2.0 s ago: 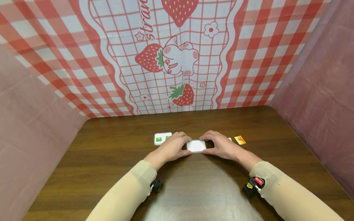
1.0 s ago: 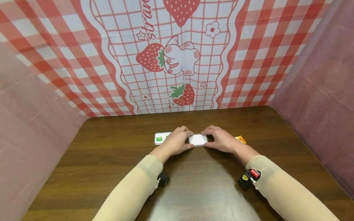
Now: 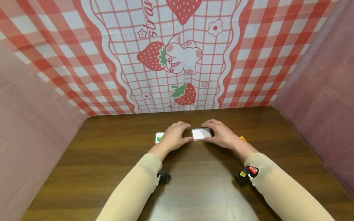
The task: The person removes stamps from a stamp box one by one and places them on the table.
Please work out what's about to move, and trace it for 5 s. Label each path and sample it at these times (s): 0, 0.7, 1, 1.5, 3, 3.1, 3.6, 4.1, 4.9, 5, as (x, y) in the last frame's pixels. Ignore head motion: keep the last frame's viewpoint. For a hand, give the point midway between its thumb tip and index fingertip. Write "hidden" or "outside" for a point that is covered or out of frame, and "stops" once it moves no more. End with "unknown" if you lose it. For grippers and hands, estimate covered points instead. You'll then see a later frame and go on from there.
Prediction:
white stamp box base: (159, 137) (159, 137) (159, 137) (164, 139) (165, 140) (165, 140) (168, 144) (172, 147) stops
transparent plastic box lid: (159, 136) (159, 136) (159, 136) (164, 138) (165, 139) (165, 140) (168, 143) (172, 146) stops
green stamp: (169, 137) (169, 137) (169, 137) (169, 137) (170, 138) (170, 139) (173, 143) (176, 145) stops
green stamp: (159, 139) (159, 139) (159, 139) (159, 139) (160, 140) (160, 141) (163, 144) (166, 147) stops
left hand: (195, 131) (177, 133) (172, 134) (164, 136) (163, 138) (163, 138) (167, 142) (171, 145) (173, 146) (173, 147)
right hand: (205, 132) (189, 136) (183, 138) (177, 138) (174, 137) (174, 137) (177, 140) (180, 143) stops

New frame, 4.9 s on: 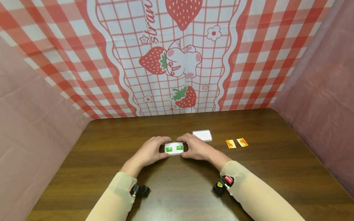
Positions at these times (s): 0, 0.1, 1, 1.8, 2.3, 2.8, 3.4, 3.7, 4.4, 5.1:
transparent plastic box lid: (174, 148) (175, 148) (175, 147) (174, 148) (175, 147) (175, 147) (172, 143) (168, 137) (164, 134) (164, 135)
left hand: (174, 147) (174, 148) (172, 150) (172, 150) (172, 150) (172, 149) (167, 147) (164, 142) (162, 137) (162, 137)

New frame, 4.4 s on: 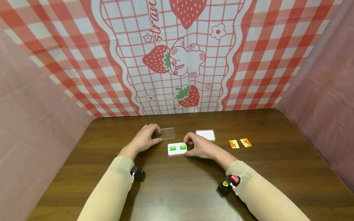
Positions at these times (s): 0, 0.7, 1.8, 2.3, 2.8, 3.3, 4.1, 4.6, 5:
left hand: (164, 136) (164, 136) (170, 141) (173, 145) (175, 147) stops

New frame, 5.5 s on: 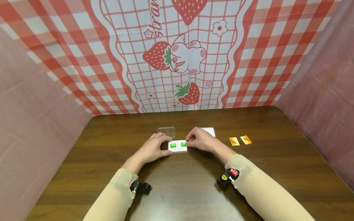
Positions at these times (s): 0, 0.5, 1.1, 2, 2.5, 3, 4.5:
green stamp: (184, 144) (183, 144) (184, 144) (184, 144) (186, 144) (193, 145) (204, 147)
right hand: (190, 143) (190, 144) (189, 142) (190, 142) (191, 142) (199, 142) (211, 143)

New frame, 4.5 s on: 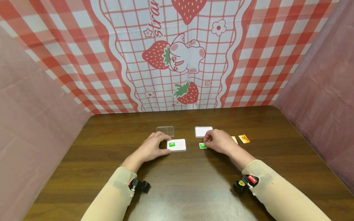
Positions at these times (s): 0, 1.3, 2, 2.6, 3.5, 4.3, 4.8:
green stamp: (172, 144) (172, 144) (172, 145) (172, 145) (174, 143) (185, 138) (192, 142)
right hand: (209, 142) (184, 140) (179, 142) (179, 143) (180, 141) (192, 137) (198, 141)

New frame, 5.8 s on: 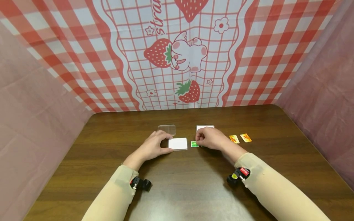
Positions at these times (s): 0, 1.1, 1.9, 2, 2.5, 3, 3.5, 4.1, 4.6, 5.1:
transparent plastic box lid: (167, 130) (167, 130) (167, 130) (167, 130) (167, 130) (166, 131) (167, 130) (170, 130) (175, 132) (177, 140)
right hand: (201, 142) (197, 139) (186, 133) (185, 132) (183, 128) (182, 126) (181, 127) (180, 127) (184, 130) (186, 137)

